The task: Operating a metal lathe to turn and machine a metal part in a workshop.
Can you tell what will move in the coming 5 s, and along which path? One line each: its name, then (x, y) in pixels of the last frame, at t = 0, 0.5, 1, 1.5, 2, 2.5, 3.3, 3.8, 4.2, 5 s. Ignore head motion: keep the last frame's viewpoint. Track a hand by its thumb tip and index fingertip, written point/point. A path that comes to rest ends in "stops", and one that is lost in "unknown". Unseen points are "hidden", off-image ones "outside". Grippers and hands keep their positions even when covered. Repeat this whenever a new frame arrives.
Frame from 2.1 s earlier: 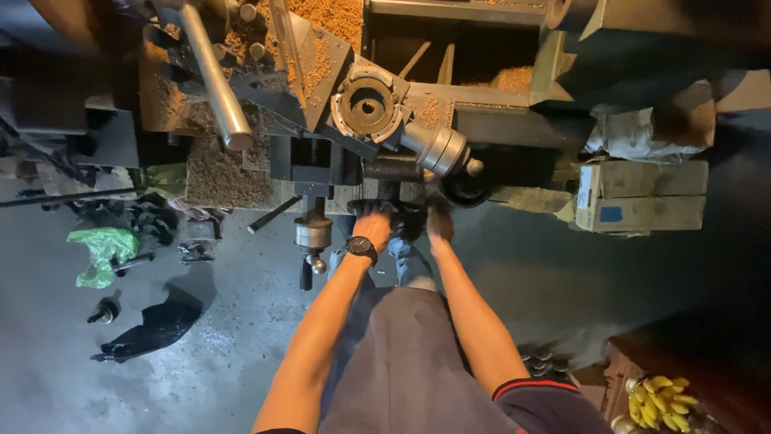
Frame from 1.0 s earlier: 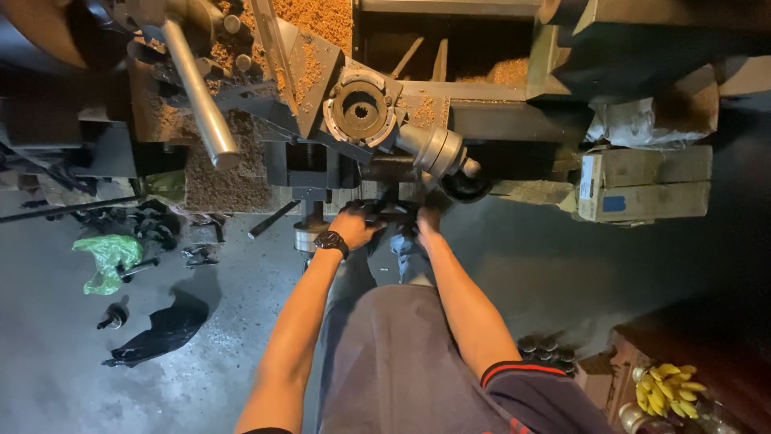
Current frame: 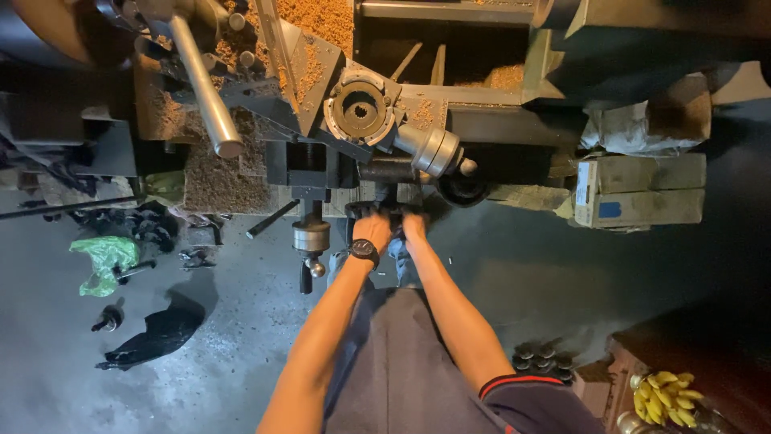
black carriage handwheel: (385, 211) (390, 213) (393, 212) (387, 212) (385, 210) (383, 211) (388, 213) (383, 212) (381, 217) (368, 222)
left hand: (385, 225)/(383, 222) (403, 229)/(388, 214) (384, 228)/(377, 220) (384, 226)/(379, 218) (384, 227)/(384, 227) (395, 225)/(389, 215) (382, 232)/(373, 216) (379, 230)/(375, 219) (388, 225)/(383, 219) (400, 226)/(398, 224)
right hand: (404, 208)/(402, 211) (416, 208)/(415, 210) (420, 211)/(422, 215) (422, 204)/(426, 205) (404, 210)/(403, 212) (412, 211)/(407, 212) (422, 210)/(415, 205) (409, 213)/(409, 209) (412, 211)/(413, 211) (429, 222)/(424, 225)

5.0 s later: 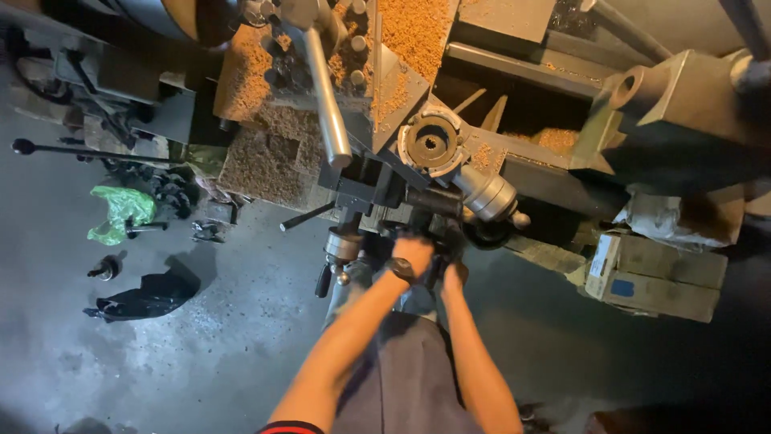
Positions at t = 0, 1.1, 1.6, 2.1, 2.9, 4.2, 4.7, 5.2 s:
black carriage handwheel: (416, 239) (416, 220) (418, 227) stops
round metal lathe chuck: (193, 17) (193, 17) (193, 17) (193, 17) outside outside outside outside
left hand: (429, 252)/(427, 249) (388, 278)/(389, 262) (367, 288)/(366, 272) (132, 97)/(95, 88) outside outside outside outside
right hand: (453, 256)/(447, 257) (395, 280)/(392, 280) (412, 262)/(422, 261) (559, 312)/(558, 309) (219, 172)/(225, 168) (306, 170)/(309, 168) outside outside

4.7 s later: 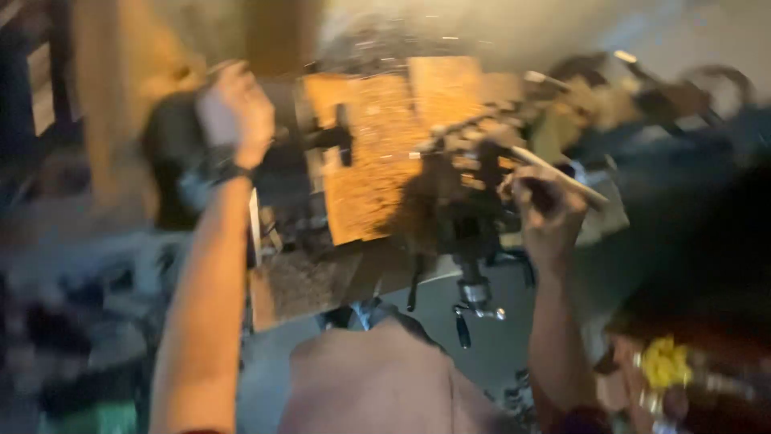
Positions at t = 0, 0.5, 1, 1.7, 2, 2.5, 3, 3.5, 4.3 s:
round metal lathe chuck: (267, 135) (259, 148) (257, 153) (253, 150) (249, 156) (253, 158) (260, 155) stops
left hand: (250, 84)/(242, 66) (224, 91)/(222, 80) (229, 95)/(227, 80) (222, 94)/(222, 80) (221, 101)/(218, 85) stops
right hand: (518, 180)/(516, 177) (458, 115)/(472, 105) (467, 101)/(468, 98) (489, 99)/(493, 105) (470, 109)/(477, 114) (393, 168)/(390, 137) (399, 161)/(390, 159) (392, 169)/(388, 172) (463, 13)/(466, 15)

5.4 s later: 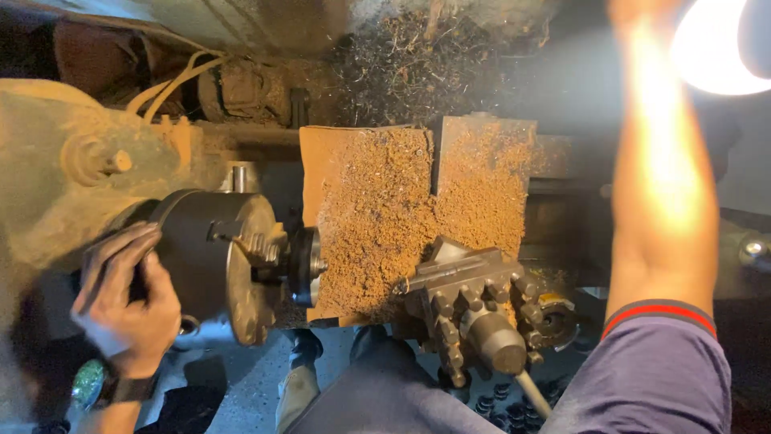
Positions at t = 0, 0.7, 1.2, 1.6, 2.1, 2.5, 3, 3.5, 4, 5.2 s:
round metal lathe chuck: (211, 268) (218, 265) (208, 274) (235, 269) (200, 327) stops
short black switch lever: hidden hidden hidden hidden hidden outside (87, 423) (104, 354) (119, 367) (119, 367)
small piece of sandpaper: hidden hidden hidden hidden hidden outside (315, 364) (327, 337) (317, 294) (314, 361)
left hand: (145, 252)/(153, 239) (156, 244)/(166, 235) (145, 237)/(150, 228) (240, 283)/(209, 253) outside outside (250, 382)/(242, 369) (138, 344)/(130, 350) (285, 392)/(280, 387) (169, 420)/(148, 405)
right hand: (509, 70)/(512, 58) (500, 83)/(528, 64) (564, 209)/(577, 158) outside outside outside (327, 367)/(327, 355) (335, 326)/(337, 315) (321, 312)/(322, 303) (322, 366)/(322, 349)

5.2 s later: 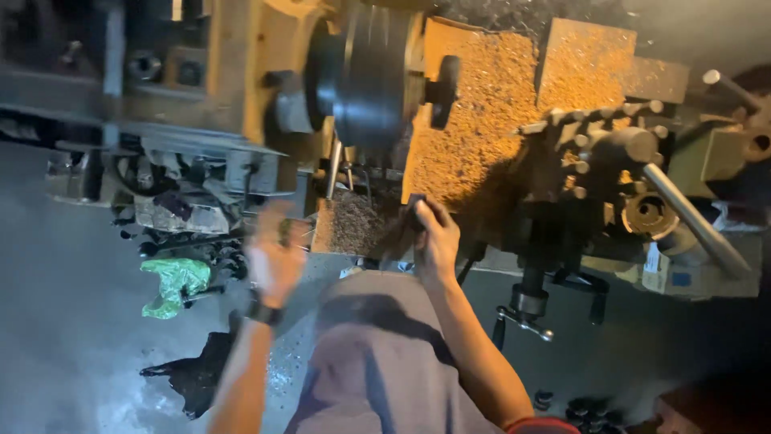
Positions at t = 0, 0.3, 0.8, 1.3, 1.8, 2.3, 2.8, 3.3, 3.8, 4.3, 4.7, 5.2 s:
round metal lathe chuck: (373, 77) (373, 77) (373, 77) (373, 77) (373, 77) (373, 77) (394, 96) (394, 95) (390, 101) (388, 104) (382, 106) (384, 109)
small piece of sandpaper: (416, 203) (370, 237) hidden hidden hidden hidden hidden hidden hidden hidden hidden hidden
flat metal hand file: hidden hidden hidden hidden hidden (420, 238) (456, 178) (458, 155) (456, 147) (468, 157) (462, 158) (460, 159)
left hand: (302, 222)/(290, 205) (365, 256)/(360, 244) outside (372, 214)/(376, 209) (401, 208)/(398, 207) (405, 270)/(410, 262) (436, 124)/(433, 44) (426, 122)/(428, 30) (424, 108)/(421, 41) (425, 108)/(423, 37) (420, 112)/(422, 34) (418, 115)/(424, 38)
right hand: (424, 203)/(422, 195) (385, 224)/(381, 214) (366, 234)/(361, 226) (408, 243)/(404, 240) (438, 280)/(439, 275) (409, 263)/(411, 252) (450, 207)/(453, 189) (447, 178)/(455, 157) (452, 167)/(450, 153) (463, 182)/(470, 162) (457, 181)/(465, 162) (454, 181)/(463, 163)

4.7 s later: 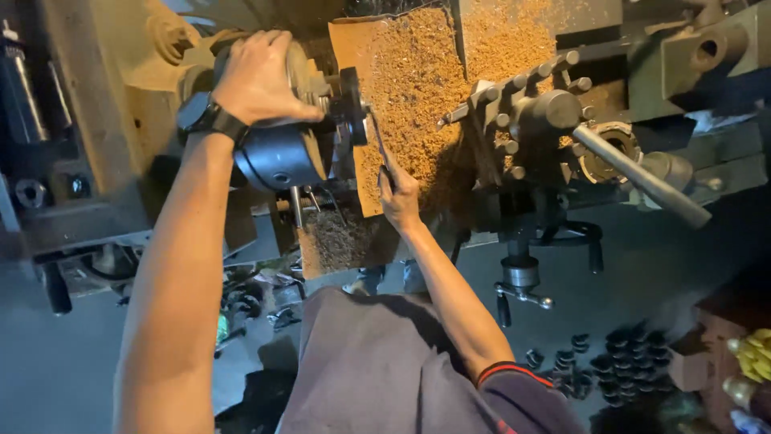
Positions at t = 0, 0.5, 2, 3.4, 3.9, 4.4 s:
round metal lathe chuck: (279, 118) (283, 121) (286, 106) (294, 102) (289, 128) (290, 123)
short black switch lever: hidden hidden (204, 244) hidden (219, 260) (219, 260)
flat metal hand file: (381, 145) (382, 145) (392, 138) (404, 135) (349, 219) hidden
left hand: (317, 113)/(287, 31) (316, 117)/(292, 35) (216, 253)/(204, 248) (308, 90)/(256, 34) (329, 110)/(286, 94) unknown
right hand: (384, 170)/(386, 147) (383, 169)/(386, 149) (390, 163)/(388, 134) (393, 177)/(393, 154) (364, 238)/(372, 227) (376, 267)/(377, 259)

